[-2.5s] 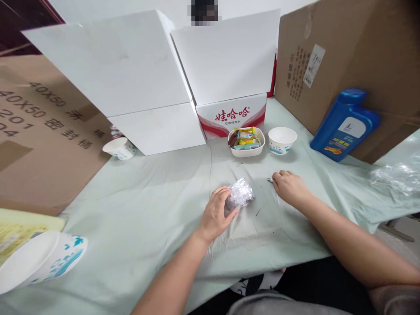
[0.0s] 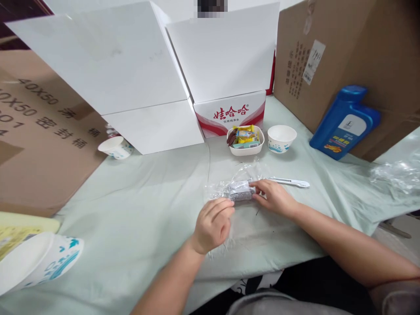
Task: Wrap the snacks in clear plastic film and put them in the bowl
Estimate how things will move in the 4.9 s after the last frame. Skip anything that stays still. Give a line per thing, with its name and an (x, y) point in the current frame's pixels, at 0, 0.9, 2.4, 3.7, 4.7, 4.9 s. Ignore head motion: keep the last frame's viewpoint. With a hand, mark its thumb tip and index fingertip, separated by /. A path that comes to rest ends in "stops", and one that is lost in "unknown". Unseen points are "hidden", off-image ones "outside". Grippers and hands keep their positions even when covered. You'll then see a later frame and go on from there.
clear plastic film sheet: (233, 191) (240, 215) (236, 200) (242, 210) (246, 199) (249, 198)
white and dark red snack packet: (240, 191) (246, 186) (257, 127) stops
left hand: (224, 214)/(235, 211) (231, 232)/(226, 193) (223, 223)/(220, 221) (210, 208)/(208, 207) (209, 197)/(206, 200) (221, 204)/(214, 197)
right hand: (252, 194)/(249, 187) (256, 194)/(247, 179) (276, 254)/(255, 227) (271, 215)/(264, 204) (273, 179)/(273, 176) (275, 180)/(275, 176)

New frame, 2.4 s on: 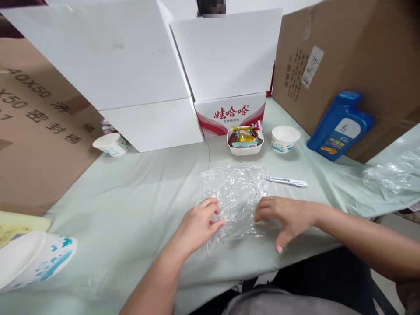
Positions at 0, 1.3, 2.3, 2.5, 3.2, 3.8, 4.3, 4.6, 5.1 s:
clear plastic film sheet: (236, 199) (242, 209) (245, 198) (248, 198) (249, 199) (250, 197) (244, 197) stops
left hand: (223, 222)/(220, 220) (210, 207)/(208, 206) (209, 196)/(205, 200) (221, 203)/(214, 196) (210, 196)/(211, 198) (209, 193)/(209, 194) (207, 192)/(206, 192) (202, 188)/(200, 187) (236, 212)/(238, 195)
right hand: (275, 251)/(255, 226) (270, 213)/(263, 203) (271, 179)/(272, 176) (274, 180)/(274, 176) (281, 175)/(278, 169) (282, 168)/(281, 171) (274, 175)/(276, 175) (273, 176)/(275, 176) (260, 192)/(254, 181)

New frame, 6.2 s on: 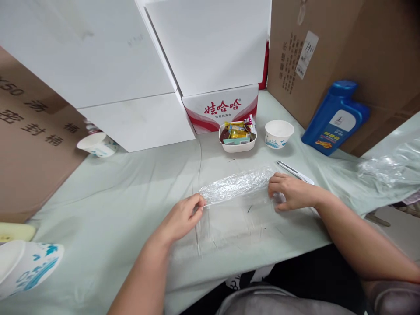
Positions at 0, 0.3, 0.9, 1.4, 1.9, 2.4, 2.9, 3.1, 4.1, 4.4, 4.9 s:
clear plastic film sheet: (236, 186) (236, 191) (236, 193) (234, 192) (234, 201) (233, 202) (230, 206) (231, 203) (241, 202) stops
left hand: (200, 209)/(202, 211) (199, 200)/(200, 200) (195, 190)/(195, 187) (202, 198)/(203, 192) (243, 229)/(246, 209) (239, 221)/(245, 221) (221, 198)/(211, 187) (221, 192)/(214, 180) (236, 206)/(234, 183) (236, 203)/(238, 187) (231, 202)/(237, 189)
right hand: (277, 206)/(272, 200) (278, 193)/(276, 193) (267, 179)/(270, 173) (271, 210)/(258, 184) (270, 217)/(259, 211) (275, 227)/(243, 187) (248, 217)/(236, 196) (247, 216)/(235, 195) (251, 212)/(244, 181) (253, 214)/(240, 199) (246, 199)/(241, 191)

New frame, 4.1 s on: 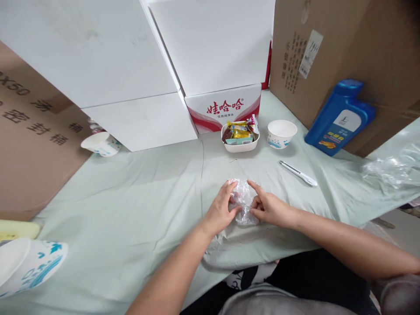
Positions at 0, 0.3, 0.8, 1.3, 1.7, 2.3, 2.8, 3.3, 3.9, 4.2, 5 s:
clear plastic film sheet: (243, 202) (244, 202) (244, 204) (240, 203) (236, 199) (237, 201) (246, 211) (245, 209) (237, 206) (268, 134) hidden
left hand: (239, 206)/(237, 183) (239, 203)/(240, 187) (234, 202)/(239, 189) (228, 199)/(234, 194) (233, 209)/(236, 207) (239, 223)/(239, 214) (238, 227)/(242, 226) (238, 220)/(242, 217) (232, 211)/(236, 213) (230, 209)/(234, 211) (231, 209)/(233, 211)
right hand: (254, 212)/(247, 181) (256, 215)/(242, 200) (249, 199)/(244, 191) (249, 203)/(242, 195) (243, 217)/(236, 202) (245, 223)/(239, 219) (247, 203)/(246, 204) (244, 199)/(247, 199) (243, 216)/(238, 211) (273, 140)/(267, 138) (282, 132)/(280, 130)

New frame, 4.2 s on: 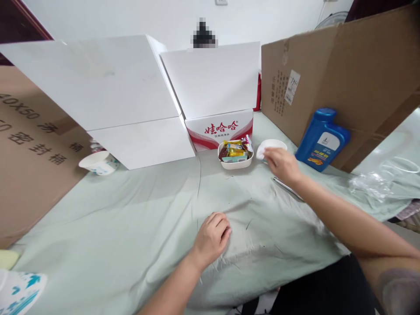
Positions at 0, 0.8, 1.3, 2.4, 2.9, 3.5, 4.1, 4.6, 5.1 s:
white paper bowl with teal print: (272, 149) (273, 147) (262, 114) stops
white tray of snacks: (235, 155) (235, 155) (236, 155) (268, 130) stops
white paper bowl with teal print: (98, 163) (98, 163) (98, 163) (98, 163) (98, 160) (86, 171) (89, 220) (171, 189) (224, 166)
clear plastic bowl: hidden hidden hidden (100, 151) (100, 151) (100, 154) (109, 189) (108, 195) (108, 195)
bunch of film-wrapped colorful snacks: (96, 145) (96, 145) (96, 145) (96, 145) (96, 145) (93, 146) (99, 176) (102, 184) (102, 184)
left hand: (227, 228)/(230, 230) (228, 228)/(230, 230) (226, 228)/(229, 231) (181, 234)/(187, 228) (98, 157)/(96, 152) (116, 159)/(106, 154) (111, 192)/(110, 185) (191, 196)/(199, 193) (216, 165)/(214, 154)
right hand: (266, 158)/(260, 156) (274, 150)/(273, 148) (249, 162)/(251, 160) (169, 202)/(167, 202) (168, 217)/(164, 221) (168, 217)/(163, 220) (168, 214)/(165, 216) (179, 245)/(171, 233) (188, 236)/(180, 234)

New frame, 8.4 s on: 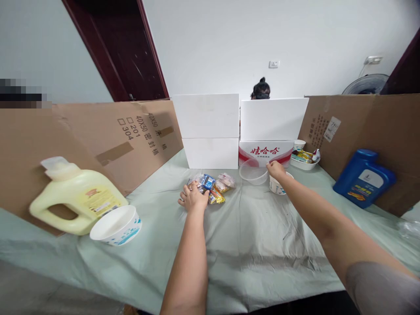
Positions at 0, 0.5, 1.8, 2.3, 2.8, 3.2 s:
white utility knife: (329, 216) (329, 216) (329, 216) (299, 205) (292, 204) (317, 209)
white paper bowl with teal print: (280, 183) (291, 181) (291, 175) stops
left hand: (207, 190)/(194, 183) (208, 190)/(195, 183) (256, 214)/(261, 207) (256, 212)/(261, 208) (257, 212)/(257, 198) (258, 201)/(255, 201)
right hand: (267, 164)/(268, 167) (280, 178)/(280, 177) (283, 218)/(271, 212) (298, 207)/(292, 203) (292, 209)/(285, 207) (269, 209)/(266, 197)

